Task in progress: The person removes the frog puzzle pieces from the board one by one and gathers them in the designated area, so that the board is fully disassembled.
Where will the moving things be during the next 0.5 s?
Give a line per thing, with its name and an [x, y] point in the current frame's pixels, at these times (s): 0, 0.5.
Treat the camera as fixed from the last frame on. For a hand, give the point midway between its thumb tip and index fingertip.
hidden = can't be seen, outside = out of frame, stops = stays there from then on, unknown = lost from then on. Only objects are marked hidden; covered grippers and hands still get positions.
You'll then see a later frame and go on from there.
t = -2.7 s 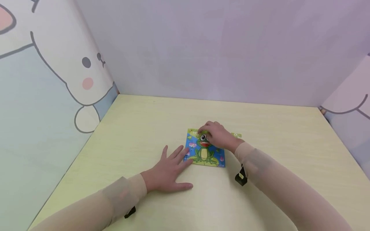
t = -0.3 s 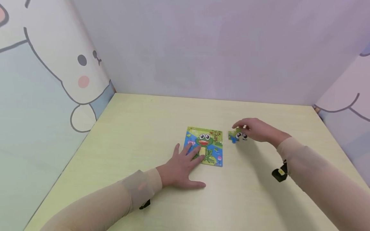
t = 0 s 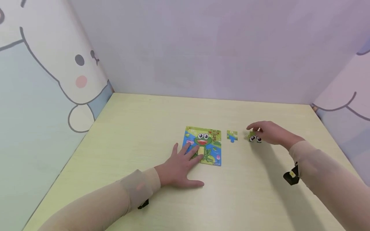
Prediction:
right hand: [253, 132] [247, 127]

